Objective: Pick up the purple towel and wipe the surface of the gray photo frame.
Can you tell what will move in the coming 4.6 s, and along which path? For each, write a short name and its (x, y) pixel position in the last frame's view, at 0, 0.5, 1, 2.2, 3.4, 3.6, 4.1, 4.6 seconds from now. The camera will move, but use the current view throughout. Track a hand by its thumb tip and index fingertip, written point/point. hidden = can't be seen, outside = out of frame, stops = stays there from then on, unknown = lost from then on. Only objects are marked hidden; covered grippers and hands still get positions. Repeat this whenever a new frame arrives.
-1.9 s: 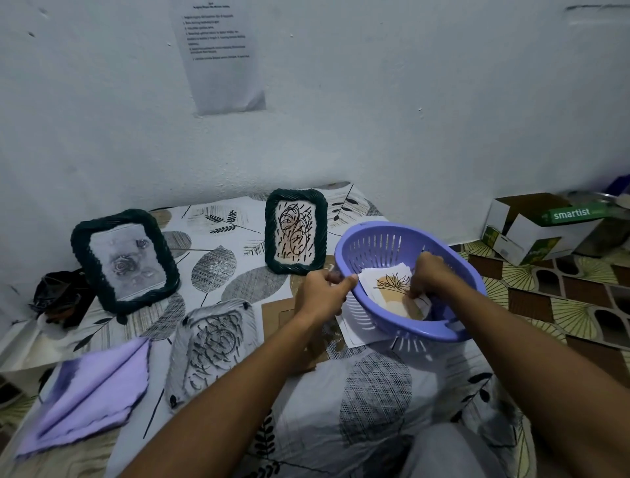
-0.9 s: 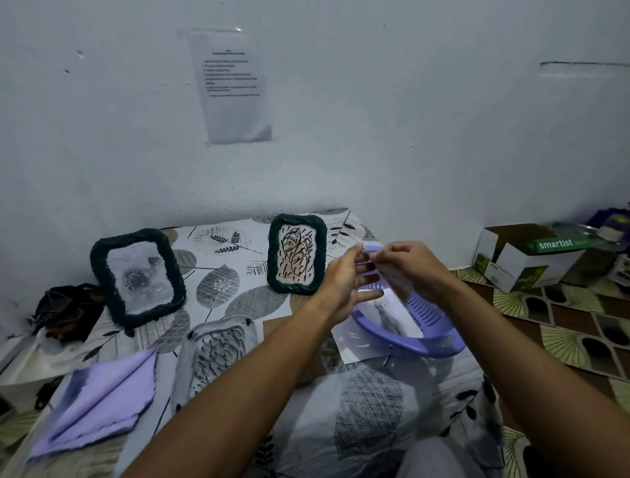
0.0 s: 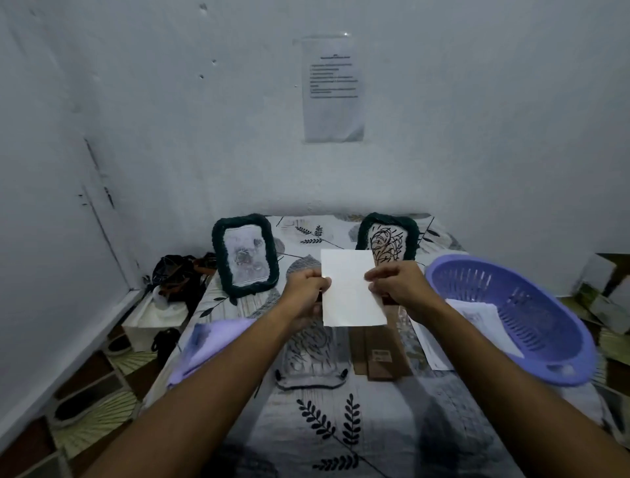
plant picture card with white back: (351, 288) (298, 332) (297, 338) (296, 333) stops
left hand: (327, 283)/(333, 279) (295, 327)/(290, 309) (296, 362)/(297, 332) (290, 368)/(291, 331) (290, 368)/(293, 323) stops
right hand: (374, 287)/(366, 280) (331, 331)/(327, 321) (332, 334)/(329, 321) (325, 369)/(323, 335) (326, 367)/(320, 325) (326, 365)/(319, 324) (326, 364)/(320, 315) (326, 364)/(319, 316)

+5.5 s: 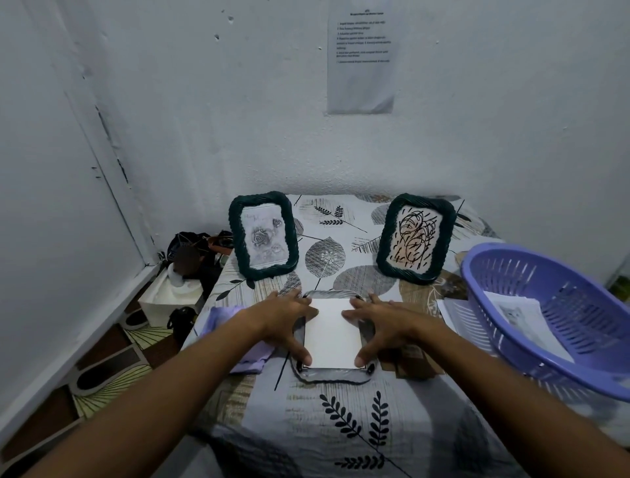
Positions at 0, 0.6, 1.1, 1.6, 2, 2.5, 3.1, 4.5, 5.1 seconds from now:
plant picture card with white back: (333, 333) (338, 345) (338, 345) (338, 345) (338, 345) (338, 345) (338, 345) hidden hidden
brown cardboard frame backing: (409, 355) (409, 355) (425, 340) (412, 333) (358, 322) (333, 324) (331, 327) (330, 332) (330, 336)
left hand: (311, 358)/(316, 311) (398, 346)/(387, 302) (420, 366)/(392, 298) (401, 353)/(381, 289) (311, 380)/(308, 316) (308, 383)/(307, 322) (309, 374)/(304, 320) (314, 357)/(315, 323) (314, 368)/(316, 327)
right hand: (354, 360)/(341, 306) (423, 306)/(418, 303) (428, 324)/(422, 314) (414, 337)/(406, 320) (365, 328)/(359, 311) (341, 330)/(337, 315) (338, 334)/(335, 319) (349, 360)/(339, 322) (350, 375)/(338, 331)

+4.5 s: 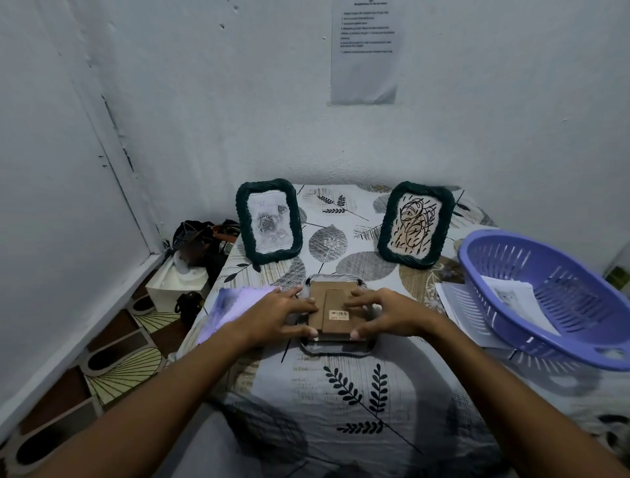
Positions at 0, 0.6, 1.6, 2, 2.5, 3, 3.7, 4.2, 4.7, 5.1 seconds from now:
left hand: (318, 330)/(318, 303) (319, 341)/(320, 307) (317, 330)/(320, 308) (314, 311)/(317, 292) (303, 282)/(313, 278) (308, 281)/(313, 280) (312, 281)/(312, 278) (313, 282)/(312, 279) (317, 299)/(317, 294) (308, 329)/(317, 321)
right hand: (351, 335)/(342, 301) (352, 349)/(341, 310) (360, 330)/(348, 309) (357, 303)/(353, 290) (362, 282)/(355, 279) (361, 283)/(354, 279) (358, 282)/(354, 280) (358, 282)/(354, 280) (363, 295)/(357, 292) (378, 320)/(359, 313)

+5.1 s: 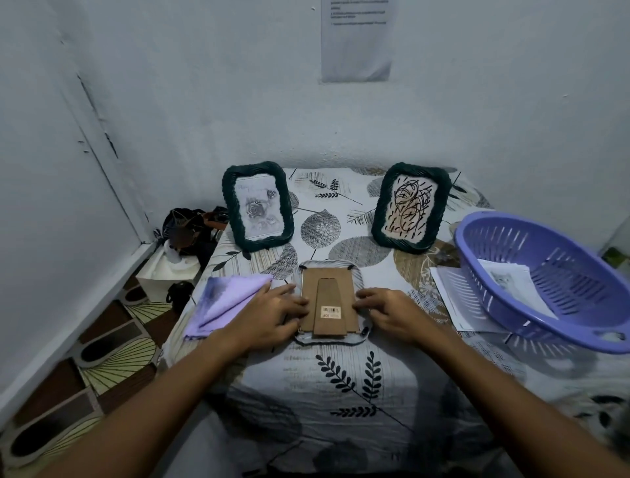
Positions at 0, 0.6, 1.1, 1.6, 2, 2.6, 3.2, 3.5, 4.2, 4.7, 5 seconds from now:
brown cardboard frame backing: (329, 301) (329, 301) (329, 301) (329, 301) (329, 301) (329, 301) (329, 301) (329, 301) (333, 286) (369, 282) hidden
gray photo frame: (331, 303) (331, 303) (331, 303) (331, 303) (331, 303) (331, 303) (331, 303) (329, 304) (336, 284) (360, 265) (353, 264)
left hand: (299, 317)/(309, 309) (313, 336)/(296, 328) (314, 335)/(294, 324) (315, 333)/(296, 319) (315, 334)/(301, 319) (315, 333)/(297, 315) (315, 334)/(302, 321) (303, 310)/(297, 300) (315, 276)/(314, 271) (349, 230)/(354, 235) (321, 238)/(337, 242)
right hand: (371, 307)/(352, 299) (358, 333)/(368, 325) (350, 336)/(363, 326) (344, 337)/(360, 321) (345, 336)/(354, 321) (348, 335)/(356, 321) (349, 334)/(356, 320) (359, 314)/(363, 300) (369, 274)/(364, 263) (344, 239)/(349, 230) (388, 235)/(385, 236)

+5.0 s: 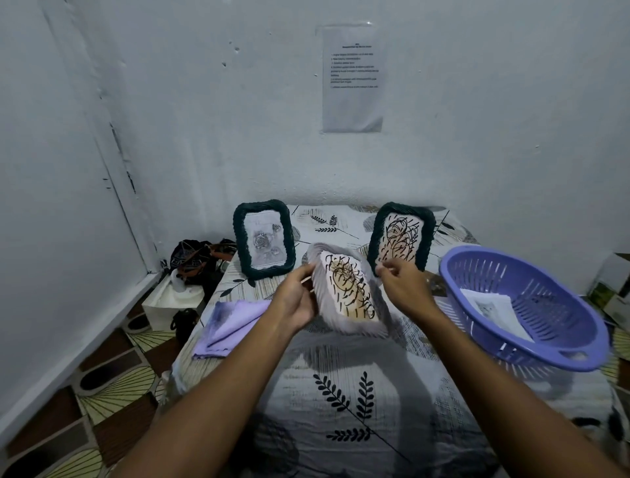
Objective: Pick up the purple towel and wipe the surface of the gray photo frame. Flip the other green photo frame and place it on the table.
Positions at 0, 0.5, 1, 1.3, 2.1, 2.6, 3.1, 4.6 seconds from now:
plant picture card with white back: (348, 287) (344, 312) (339, 315) (338, 319) (328, 317) stops
gray photo frame: (348, 290) (344, 317) (339, 323) (339, 325) stops
purple towel: (231, 326) (231, 326) (231, 326) (231, 326) (231, 326) (238, 329) (240, 329) (241, 317)
left hand: (319, 266)/(334, 269) (304, 297)/(309, 303) (310, 297)/(312, 306) (310, 297)/(307, 302) (288, 291)/(288, 287) (214, 311)/(220, 303) (228, 313)/(228, 314) (222, 292)/(224, 297)
right hand: (378, 264)/(376, 266) (374, 316)/(369, 301) (373, 306)/(373, 311) (373, 308)/(372, 314) (335, 288)/(331, 282) (245, 299)/(241, 288) (258, 297)/(244, 294) (228, 292)/(242, 290)

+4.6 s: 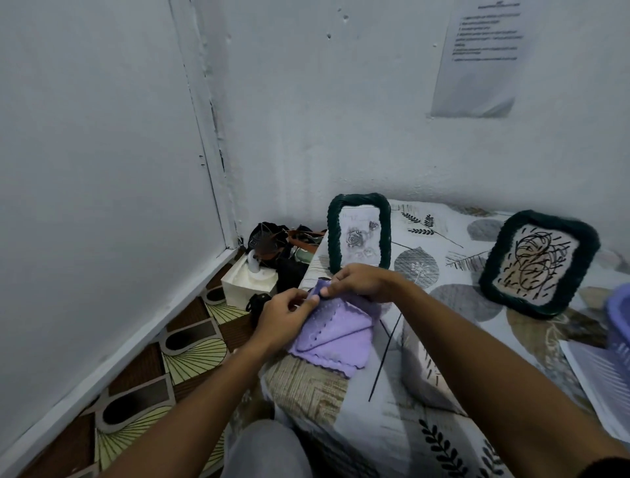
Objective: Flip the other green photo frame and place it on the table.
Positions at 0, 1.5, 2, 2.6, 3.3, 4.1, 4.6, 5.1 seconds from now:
purple towel: (337, 329) (518, 335) (507, 332) (480, 327) (478, 325) (479, 328) (480, 334) (480, 340)
left hand: (316, 295)/(315, 299) (447, 396)/(415, 324) (441, 399)/(412, 320) stops
right hand: (322, 295)/(338, 297) (463, 320)/(468, 320) (451, 321)/(448, 315) (426, 326)/(427, 315) (422, 323)/(422, 313) (421, 321)/(425, 311) (427, 335)/(425, 324) (425, 341)/(423, 328)

